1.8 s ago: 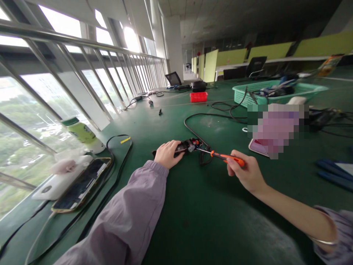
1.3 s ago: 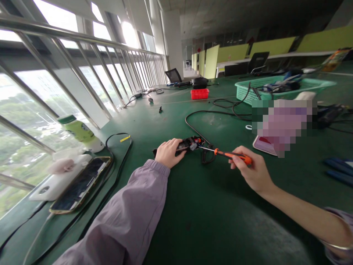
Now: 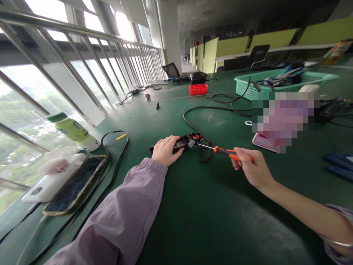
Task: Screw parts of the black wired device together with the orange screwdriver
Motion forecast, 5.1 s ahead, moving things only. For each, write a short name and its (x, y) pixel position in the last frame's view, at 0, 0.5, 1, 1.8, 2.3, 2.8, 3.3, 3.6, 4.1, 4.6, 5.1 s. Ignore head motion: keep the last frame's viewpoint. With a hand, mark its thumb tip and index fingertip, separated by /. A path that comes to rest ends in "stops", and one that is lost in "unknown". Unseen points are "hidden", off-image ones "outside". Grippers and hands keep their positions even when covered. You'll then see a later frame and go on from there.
orange and black screwdriver: (225, 151) (224, 153) (223, 152) (224, 150) (223, 157) (223, 155) (223, 156) (222, 158) (222, 155) (222, 157) (223, 153)
right hand: (233, 151)/(237, 167) (229, 154)/(234, 164) (228, 156)/(234, 159) (228, 156)/(234, 155) (225, 160)/(233, 165) (225, 158)/(235, 165) (225, 159)/(236, 168) (228, 158)/(236, 168) (228, 157)/(235, 165) (226, 158)/(234, 163) (229, 155)/(234, 160)

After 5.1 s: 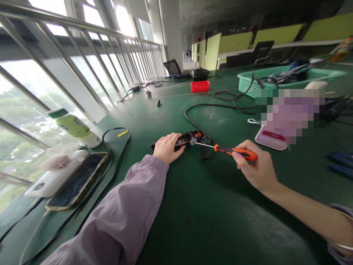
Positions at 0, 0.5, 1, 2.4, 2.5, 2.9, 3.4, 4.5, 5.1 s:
orange and black screwdriver: (226, 150) (225, 150) (222, 153) (223, 155) (222, 153) (222, 154) (223, 153) (220, 157) (222, 157)
right hand: (232, 153)/(237, 158) (235, 150)/(239, 165) (231, 158)/(236, 162) (227, 160)/(235, 165) (228, 161)/(234, 160) (228, 161)/(234, 163) (229, 158)/(234, 165) (225, 167)/(232, 163) (226, 163)/(234, 167)

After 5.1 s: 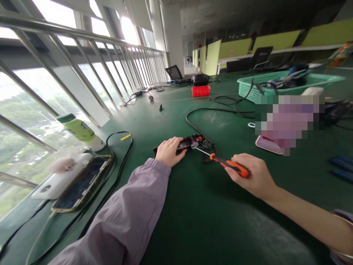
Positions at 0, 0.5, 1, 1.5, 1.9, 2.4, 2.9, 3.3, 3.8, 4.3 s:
right hand: (227, 167)/(234, 171) (227, 166)/(234, 170) (228, 166)/(232, 165) (228, 165)/(232, 164) (227, 166)/(232, 167) (227, 166)/(232, 167) (227, 166)/(232, 168) (227, 166)/(232, 171) (227, 167)/(231, 166) (226, 167)/(231, 167)

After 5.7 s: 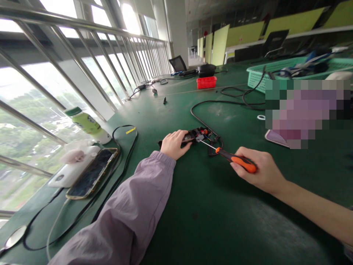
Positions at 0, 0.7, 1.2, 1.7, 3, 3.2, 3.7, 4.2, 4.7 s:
right hand: (231, 163)/(239, 167) (233, 160)/(240, 165) (234, 160)/(239, 162) (233, 160)/(238, 157) (233, 159)/(240, 162) (232, 162)/(239, 161) (233, 161)/(240, 162) (232, 161)/(242, 165) (231, 161)/(242, 166)

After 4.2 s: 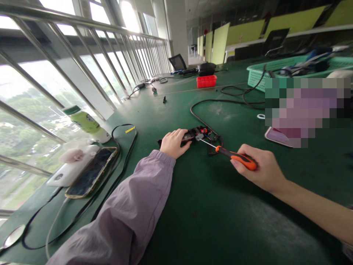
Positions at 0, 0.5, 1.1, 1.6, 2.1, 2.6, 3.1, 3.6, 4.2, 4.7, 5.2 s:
orange and black screwdriver: (229, 153) (229, 154) (228, 154) (228, 153) (227, 153) (236, 146) (234, 153) (227, 156) (221, 154) (224, 157) (229, 142)
black wired device: (190, 135) (190, 135) (190, 134) (190, 134) (189, 134) (181, 133) (173, 132) (132, 128) (147, 127) (201, 135) (201, 135)
right hand: (232, 160)/(241, 164) (231, 160)/(241, 165) (231, 161)/(240, 165) (231, 161)/(239, 162) (233, 157)/(236, 159) (241, 153)/(235, 146) (239, 156)/(232, 154) (232, 161)/(226, 156) (229, 163)/(220, 154) (234, 163)/(224, 157) (233, 150)/(222, 145)

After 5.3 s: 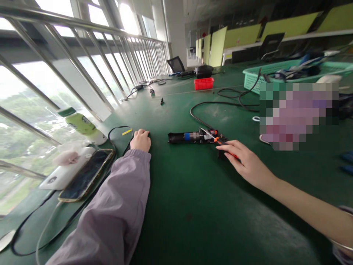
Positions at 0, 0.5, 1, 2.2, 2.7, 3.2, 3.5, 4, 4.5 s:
orange and black screwdriver: (222, 145) (222, 143) (216, 147) (219, 145) (219, 146) (219, 149) stops
black wired device: (196, 137) (194, 137) (190, 141) (189, 141) (185, 137) (182, 135) stops
left hand: (147, 137)/(152, 134) (174, 150)/(178, 153) (188, 151)/(190, 151) (196, 141)/(198, 141) (192, 141)/(191, 138) (178, 148)/(181, 145) (185, 153)/(187, 149) (191, 142)/(191, 143) (191, 140)/(192, 142)
right hand: (227, 154)/(216, 150) (226, 152)/(218, 147) (223, 158)/(214, 150) (223, 153)/(216, 147) (223, 155)/(216, 150) (222, 158)/(216, 152) (222, 159)/(216, 153) (221, 160)/(214, 154) (220, 161)/(214, 155)

